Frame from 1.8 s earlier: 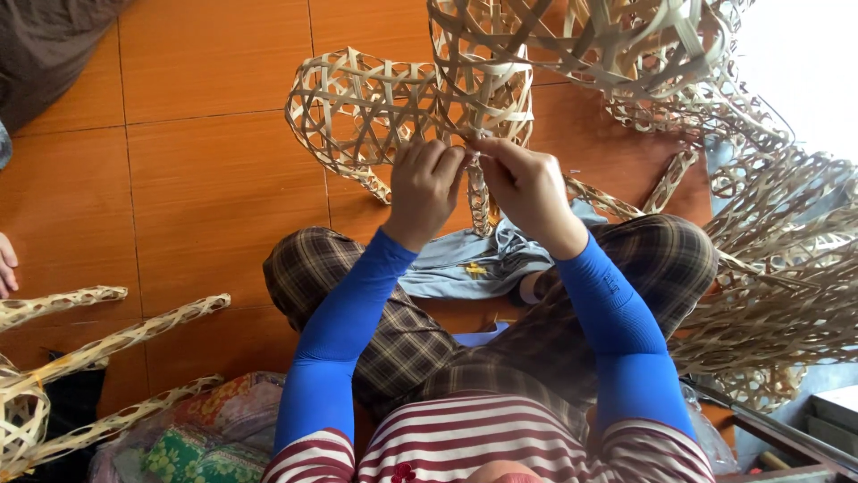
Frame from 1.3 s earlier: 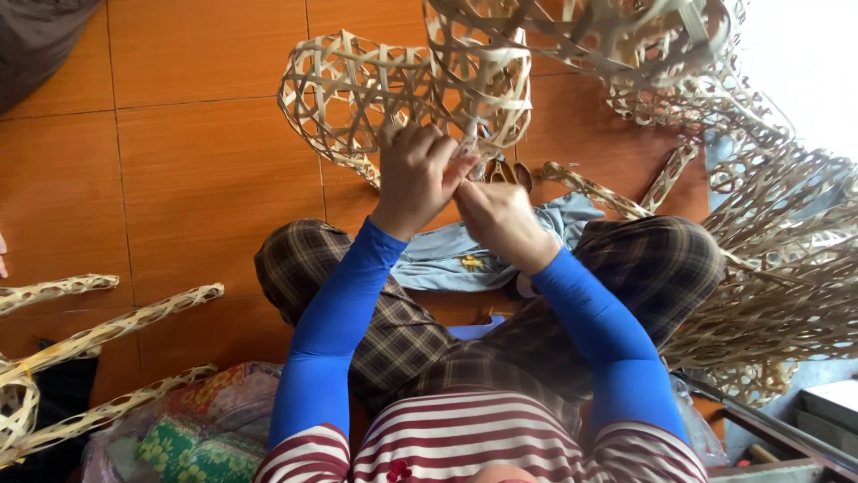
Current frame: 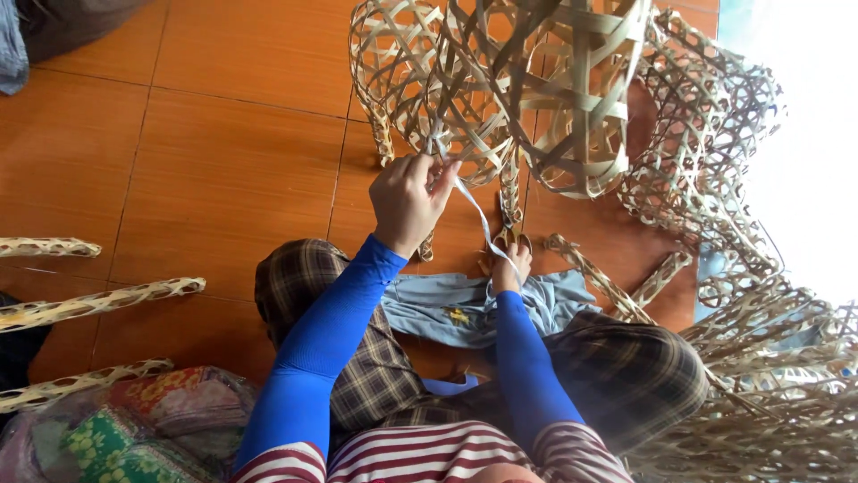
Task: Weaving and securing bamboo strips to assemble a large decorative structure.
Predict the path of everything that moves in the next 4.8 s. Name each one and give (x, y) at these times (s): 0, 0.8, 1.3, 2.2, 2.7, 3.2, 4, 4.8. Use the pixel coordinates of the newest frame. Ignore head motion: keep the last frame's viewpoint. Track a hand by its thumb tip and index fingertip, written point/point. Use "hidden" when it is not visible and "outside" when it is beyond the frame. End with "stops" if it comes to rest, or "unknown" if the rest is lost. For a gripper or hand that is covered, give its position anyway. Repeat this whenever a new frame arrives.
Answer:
woven bamboo animal frame: (483, 87) (514, 113) (525, 128) (496, 136) (513, 176) (505, 173) (521, 148) (515, 186)
gold-handled scissors: (511, 236) (446, 286) (507, 253) (488, 296) (476, 298) stops
white plastic ribbon: (473, 205) (471, 240) (458, 245) (442, 265) stops
left hand: (458, 163)/(438, 173) (464, 181)/(458, 186) (456, 191)/(448, 198) (473, 193)/(458, 177) (450, 197)/(457, 169) (458, 187)/(443, 130) (465, 196)/(438, 139) (476, 187)/(447, 142)
right hand: (493, 251)/(508, 244) (433, 297)/(430, 291) (509, 276)/(489, 241) (486, 304)/(491, 307) (520, 219)/(545, 185) (500, 221)/(521, 188) (575, 202)/(606, 148) unknown

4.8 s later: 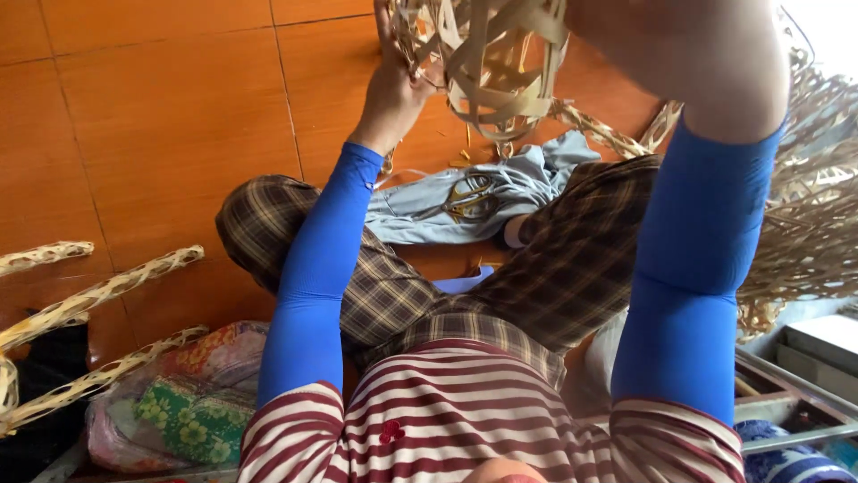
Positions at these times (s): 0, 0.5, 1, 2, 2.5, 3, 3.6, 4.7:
woven bamboo animal frame: (483, 54) (488, 70) (480, 74) (448, 48) (455, 13) outside (271, 58) (360, 91)
gold-handled scissors: (463, 199) (463, 199) (463, 199) (463, 199) (475, 197) (460, 203) (458, 204) (426, 161)
left hand: (439, 69)/(392, 22) (417, 86)/(401, 54) (403, 63)/(402, 59) (408, 39)/(425, 30) (372, 26)/(405, 28) (325, 27)/(356, 28) (218, 42)/(257, 31) (309, 73)/(307, 42)

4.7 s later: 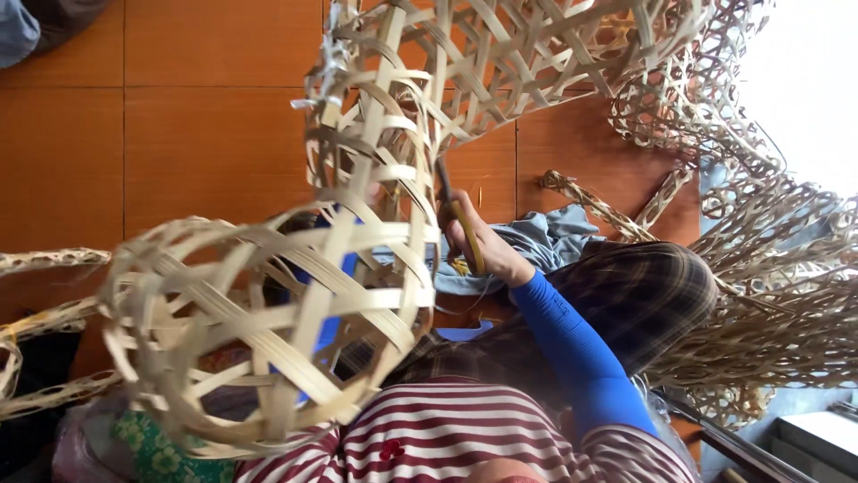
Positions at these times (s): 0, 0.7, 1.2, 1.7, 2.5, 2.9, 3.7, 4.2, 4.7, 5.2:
woven bamboo animal frame: (402, 148) (461, 178) (488, 189) (498, 197) (490, 187) (501, 190) (362, 81) (474, 118) (480, 116) (494, 133)
gold-handled scissors: (454, 215) (485, 225) (487, 203) (488, 184) hidden hidden (484, 197) (500, 203) (497, 201) hidden
left hand: (361, 128)/(363, 103) (431, 155)/(434, 128) (438, 174)/(436, 152) (461, 194)/(453, 157) (456, 184)/(454, 159) (462, 184)/(457, 157) (392, 119)/(400, 108) (419, 163)/(441, 165) (425, 165)/(451, 173) (444, 181)/(463, 186)
right hand: (446, 227)/(440, 201) (463, 223)/(456, 179) (491, 236)/(482, 222) (487, 233)/(473, 220) (487, 233)/(476, 215) (480, 231)/(479, 202) (466, 197)/(472, 195) (489, 186)/(489, 163) (485, 193)/(479, 174) (504, 176)/(511, 145)

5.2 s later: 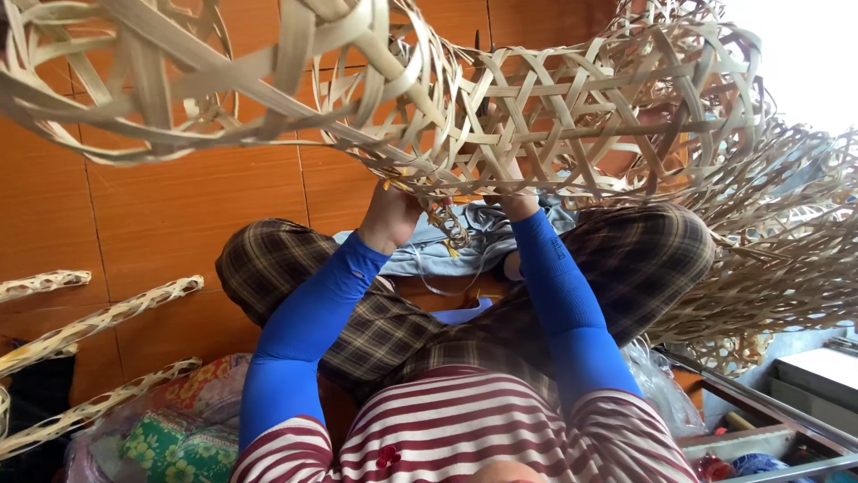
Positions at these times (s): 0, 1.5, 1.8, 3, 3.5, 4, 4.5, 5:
woven bamboo animal frame: (463, 107) (459, 111) (419, 88) (407, 36) (463, 28) (468, 33) (418, 28) (448, 16)
gold-handled scissors: hidden (482, 151) (442, 176) (447, 244) stops
left hand: (416, 165)/(436, 167) (416, 155)/(441, 164) (375, 124)/(397, 127) (333, 102)/(338, 98) (330, 100)/(327, 75) (337, 99)/(335, 80) (344, 88)/(347, 76) (353, 100)/(350, 79)
right hand: (481, 150)/(484, 116) (472, 169)/(469, 159) (439, 194)/(443, 178) (510, 100)/(514, 90) (521, 59)/(525, 49) (515, 68)/(515, 59) (503, 109)/(500, 103) (502, 128)/(517, 97)

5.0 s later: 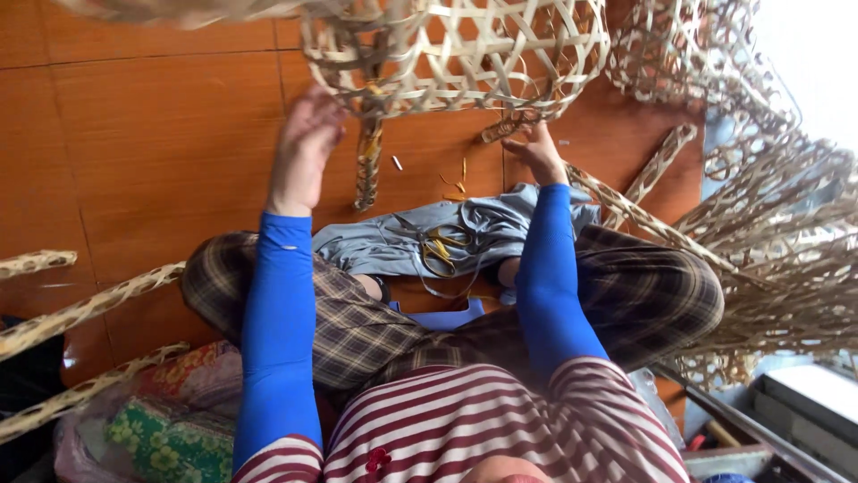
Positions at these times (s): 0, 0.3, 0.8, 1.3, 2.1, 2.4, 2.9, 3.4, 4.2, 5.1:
woven bamboo animal frame: (442, 54) (406, 88) (391, 96) (408, 84) (429, 105) stops
gold-handled scissors: (441, 247) (441, 247) (441, 247) (441, 247) (441, 247) (441, 247) (441, 247) (458, 240) (448, 215) (449, 182)
left hand: (340, 122)/(338, 98) (383, 154)/(371, 125) (379, 143)/(367, 124) (388, 142)/(371, 117) (353, 164)/(336, 134) (355, 165)/(341, 134) (367, 171)/(354, 140) (388, 189)/(378, 156) (405, 210)/(399, 191) (447, 224)/(448, 227)
right hand: (504, 140)/(522, 107) (494, 134)/(512, 116) (493, 145)/(512, 122) (484, 149)/(526, 124) (442, 214)/(449, 213) (426, 234)/(430, 229) (421, 271)/(428, 269) (442, 238)/(443, 226) (450, 228)/(455, 217) (469, 221)/(502, 185)

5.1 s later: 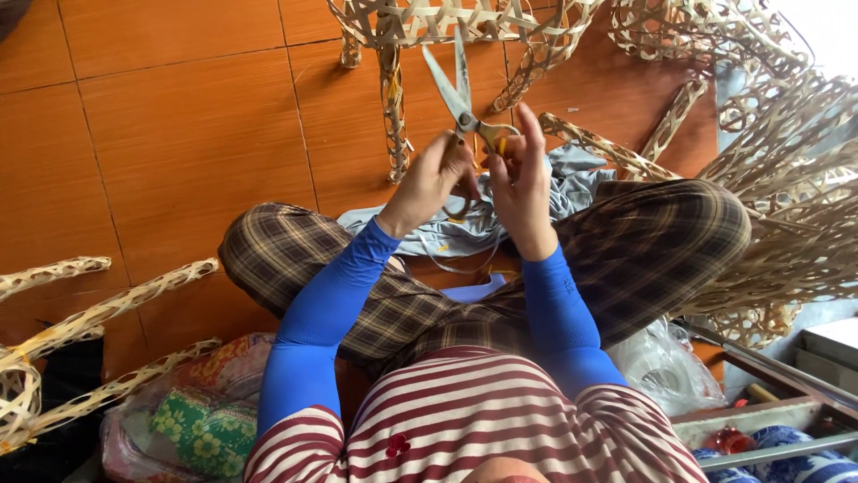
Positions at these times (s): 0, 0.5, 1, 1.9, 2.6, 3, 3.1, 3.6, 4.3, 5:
gold-handled scissors: (468, 127) (476, 143) (476, 142) (477, 125) (482, 132) (480, 132) (484, 133) (494, 154) (492, 151) (484, 145)
left hand: (472, 158)/(471, 166) (471, 161)/(468, 169) (459, 172)/(458, 183) (473, 171)/(469, 167) (473, 163)/(465, 186) (484, 169)/(474, 184) (478, 172)/(469, 185) (473, 188)/(460, 202) (473, 167)/(473, 190) (467, 161)/(467, 180)
right hand: (492, 157)/(524, 108) (481, 176)/(499, 131) (502, 176)/(503, 134) (478, 161)/(470, 164) (492, 151)/(480, 157) (474, 162)/(464, 167) (483, 159)/(476, 158) (532, 152)/(518, 146) (502, 165)/(497, 172) (496, 157)/(492, 175)

